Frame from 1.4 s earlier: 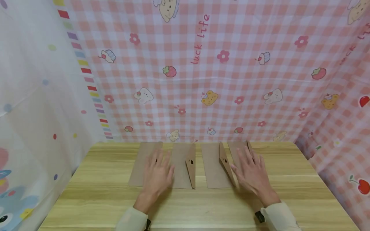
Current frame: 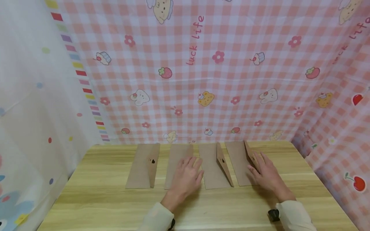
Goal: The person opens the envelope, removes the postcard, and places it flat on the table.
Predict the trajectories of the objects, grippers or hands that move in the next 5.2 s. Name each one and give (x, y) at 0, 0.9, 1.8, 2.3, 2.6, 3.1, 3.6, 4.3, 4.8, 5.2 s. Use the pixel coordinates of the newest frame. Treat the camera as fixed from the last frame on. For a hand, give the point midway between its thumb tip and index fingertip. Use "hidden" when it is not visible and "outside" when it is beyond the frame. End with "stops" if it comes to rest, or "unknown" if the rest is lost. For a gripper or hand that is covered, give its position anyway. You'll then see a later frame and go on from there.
left hand: (201, 163) (221, 166) (241, 180) (245, 186) (243, 188) (244, 191) unknown
right hand: (247, 157) (252, 158) (250, 159) (249, 160) (249, 162) (249, 161) (251, 160) (254, 159) (259, 159) (261, 159)

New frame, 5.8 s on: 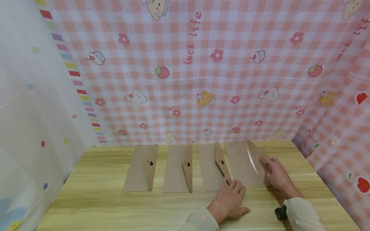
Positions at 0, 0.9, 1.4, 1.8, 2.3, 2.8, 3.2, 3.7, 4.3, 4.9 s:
right hand: (260, 162) (257, 161) (255, 159) (252, 159) (251, 159) (252, 159) (251, 159) (253, 159) stops

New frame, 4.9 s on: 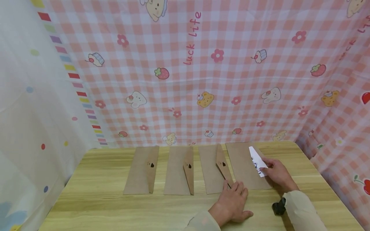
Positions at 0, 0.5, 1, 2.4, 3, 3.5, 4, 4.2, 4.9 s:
white postcard with blue lettering: (258, 162) (259, 164) (260, 164) (262, 165) (263, 165) (264, 166) (264, 166) (264, 166) (267, 168)
right hand: (257, 161) (261, 160) (262, 160) (266, 160) (268, 160) (267, 160) (266, 161) (266, 161) (270, 161)

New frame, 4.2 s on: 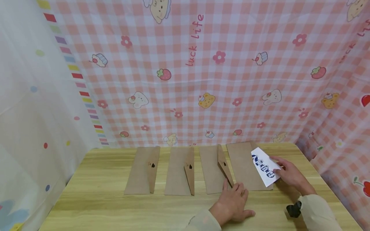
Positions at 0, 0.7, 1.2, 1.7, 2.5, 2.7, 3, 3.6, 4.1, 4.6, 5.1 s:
white postcard with blue lettering: (265, 167) (268, 169) (267, 168) (269, 169) (270, 170) (272, 170) (272, 172) (275, 175) (276, 178) (275, 181) (275, 185)
right hand: (267, 162) (270, 162) (271, 161) (272, 164) (274, 164) (275, 164) (274, 165) (276, 167) (276, 169) (275, 171) (274, 173)

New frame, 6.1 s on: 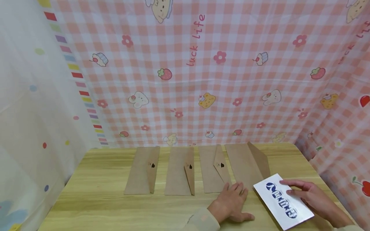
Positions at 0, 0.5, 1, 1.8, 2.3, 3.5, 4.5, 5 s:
white postcard with blue lettering: (282, 201) (280, 208) (279, 212) (275, 214) (273, 215) (270, 215) stops
right hand: (277, 184) (275, 190) (276, 196) (274, 197) (272, 198) (268, 193) stops

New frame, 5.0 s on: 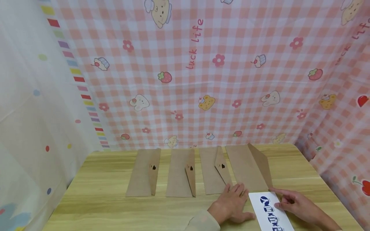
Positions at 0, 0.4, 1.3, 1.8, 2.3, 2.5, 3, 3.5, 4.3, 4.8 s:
left hand: (249, 199) (249, 197) (245, 190) (236, 185) (229, 184) (226, 184) (223, 184) (220, 185) (218, 187) (218, 188)
right hand: (267, 192) (267, 192) (265, 184) (259, 179) (250, 175) (246, 174) (239, 171) (230, 169) (223, 166) (224, 168)

